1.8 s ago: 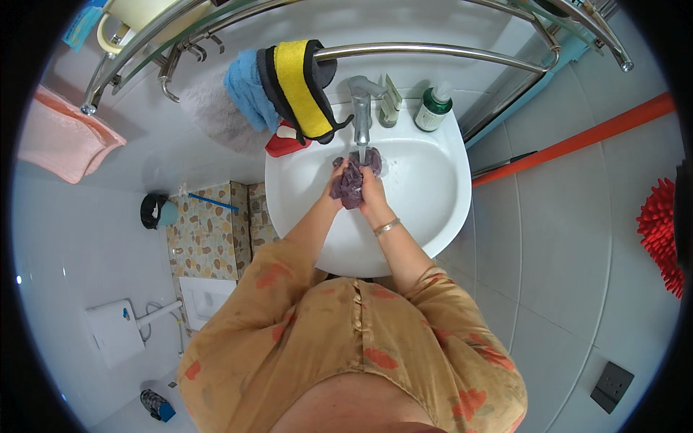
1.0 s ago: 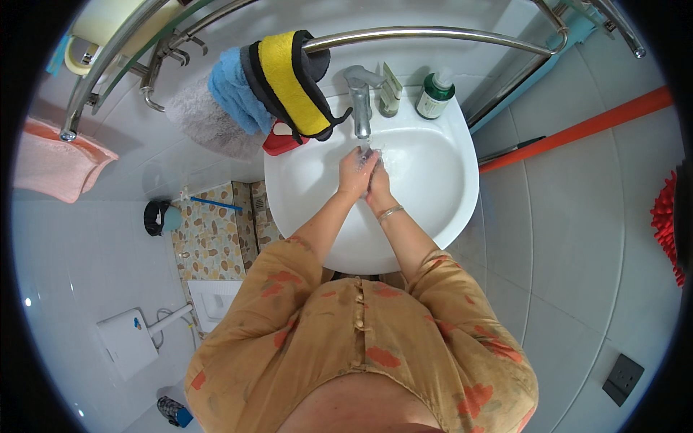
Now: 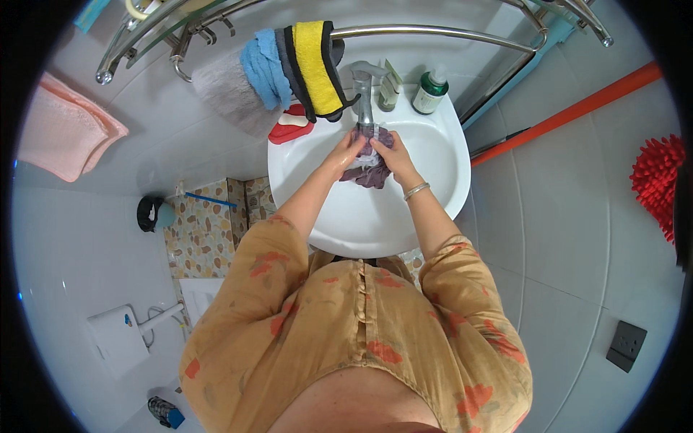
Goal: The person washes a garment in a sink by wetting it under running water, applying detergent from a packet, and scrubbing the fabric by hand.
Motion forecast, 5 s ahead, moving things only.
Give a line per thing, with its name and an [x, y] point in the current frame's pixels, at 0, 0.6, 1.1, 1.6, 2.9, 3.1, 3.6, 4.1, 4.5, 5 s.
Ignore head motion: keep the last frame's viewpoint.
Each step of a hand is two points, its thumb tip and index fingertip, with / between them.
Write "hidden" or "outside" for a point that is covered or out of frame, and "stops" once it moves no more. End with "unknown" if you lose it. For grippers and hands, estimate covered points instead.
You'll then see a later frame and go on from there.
purple and white garment: [368, 162] [369, 153] [379, 162] [384, 164] [369, 165] [363, 175] [378, 155] [383, 155] [374, 157] [388, 162]
left hand: [369, 138]/[367, 133] [338, 147]/[344, 138] [369, 144]/[367, 144] [366, 153]/[358, 153] [330, 134]/[352, 149] [333, 148]/[350, 152] [356, 140]/[356, 129] [364, 137]/[363, 146] [356, 147]/[362, 153] [388, 169]/[383, 181]
right hand: [371, 138]/[376, 131] [403, 130]/[404, 112] [368, 165]/[370, 158] [371, 151]/[359, 152] [368, 147]/[359, 149] [364, 155]/[353, 160] [417, 171]/[389, 167] [374, 144]/[364, 146] [381, 142]/[374, 140] [393, 155]/[374, 156]

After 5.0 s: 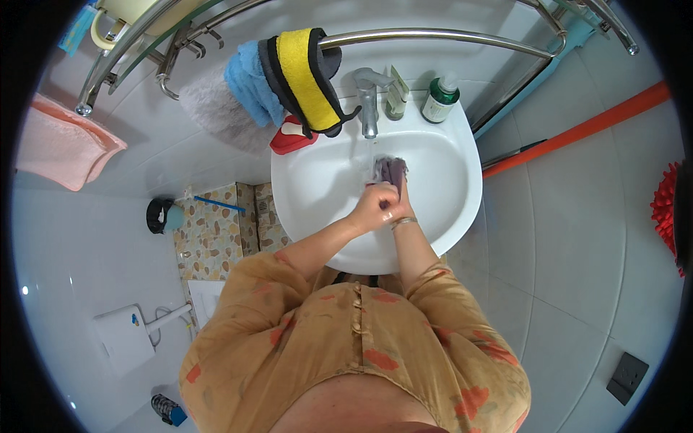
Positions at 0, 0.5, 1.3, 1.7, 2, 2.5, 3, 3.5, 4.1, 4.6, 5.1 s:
purple and white garment: [390, 173] [373, 168] [368, 175] [374, 165] [385, 162] [375, 157] [375, 168] [387, 162] [375, 175] [366, 166] [367, 161]
left hand: [389, 182]/[384, 195] [357, 166]/[364, 174] [375, 173]/[366, 171] [363, 158]/[357, 151] [379, 177]/[380, 160] [341, 142]/[356, 161] [345, 144]/[349, 144] [380, 156]/[377, 166] [374, 160]/[369, 152] [365, 140]/[370, 150] [351, 134]/[370, 138]
right hand: [396, 165]/[376, 166] [376, 151]/[372, 153] [368, 170]/[361, 168] [375, 162]/[367, 157] [375, 153]/[365, 151] [372, 146]/[363, 158] [429, 175]/[395, 167] [386, 156]/[380, 157] [405, 157]/[381, 153] [383, 151]/[369, 154] [377, 138]/[378, 139]

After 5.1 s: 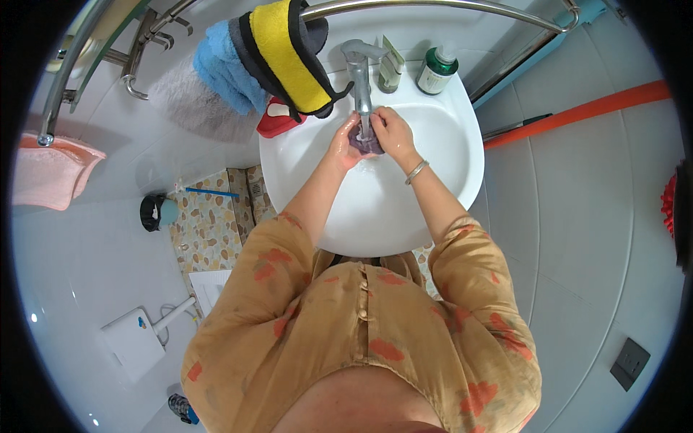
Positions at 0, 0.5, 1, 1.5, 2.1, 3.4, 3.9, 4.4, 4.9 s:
purple and white garment: [366, 137] [376, 127] [374, 127] [363, 146] [375, 148] [371, 148] [371, 147] [387, 150] [399, 140]
left hand: [347, 110]/[368, 112] [369, 115]/[369, 108] [367, 114]/[367, 107] [360, 129]/[351, 114] [349, 124]/[340, 106] [318, 137]/[330, 122] [348, 140]/[344, 127] [356, 153]/[352, 151] [397, 141]/[387, 135]
right hand: [376, 113]/[377, 114] [380, 156]/[377, 154] [380, 158]/[379, 154] [370, 139]/[379, 126] [397, 146]/[398, 139] [402, 115]/[396, 113] [391, 128]/[391, 122] [392, 131]/[388, 121] [407, 128]/[413, 127]

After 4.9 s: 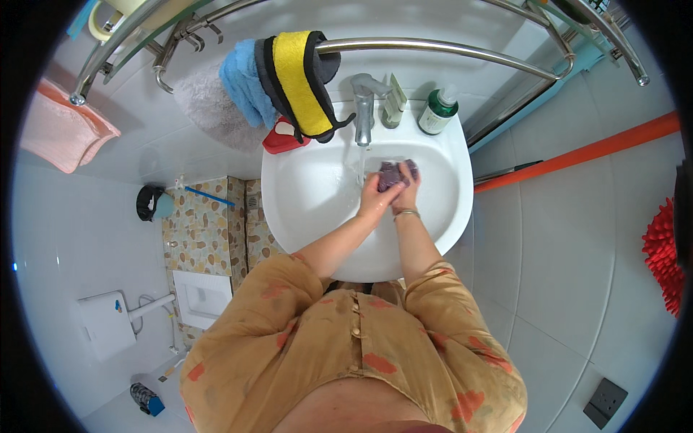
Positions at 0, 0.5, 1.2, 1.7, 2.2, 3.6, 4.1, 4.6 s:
purple and white garment: [395, 174] [357, 183] [380, 172] [361, 176] [358, 183] [367, 188] [364, 184] [359, 162]
left hand: [393, 175]/[385, 168] [336, 145]/[339, 150] [371, 176]/[366, 157] [377, 173]/[377, 167] [319, 151]/[339, 161] [363, 174]/[359, 163] [373, 145]/[373, 162] [348, 163]/[353, 158]
right hand: [405, 163]/[410, 164] [385, 163]/[377, 161] [380, 161]/[370, 159] [372, 163]/[361, 158] [366, 159]/[357, 164] [389, 168]/[375, 159] [383, 157]/[365, 157] [389, 148]/[391, 141]

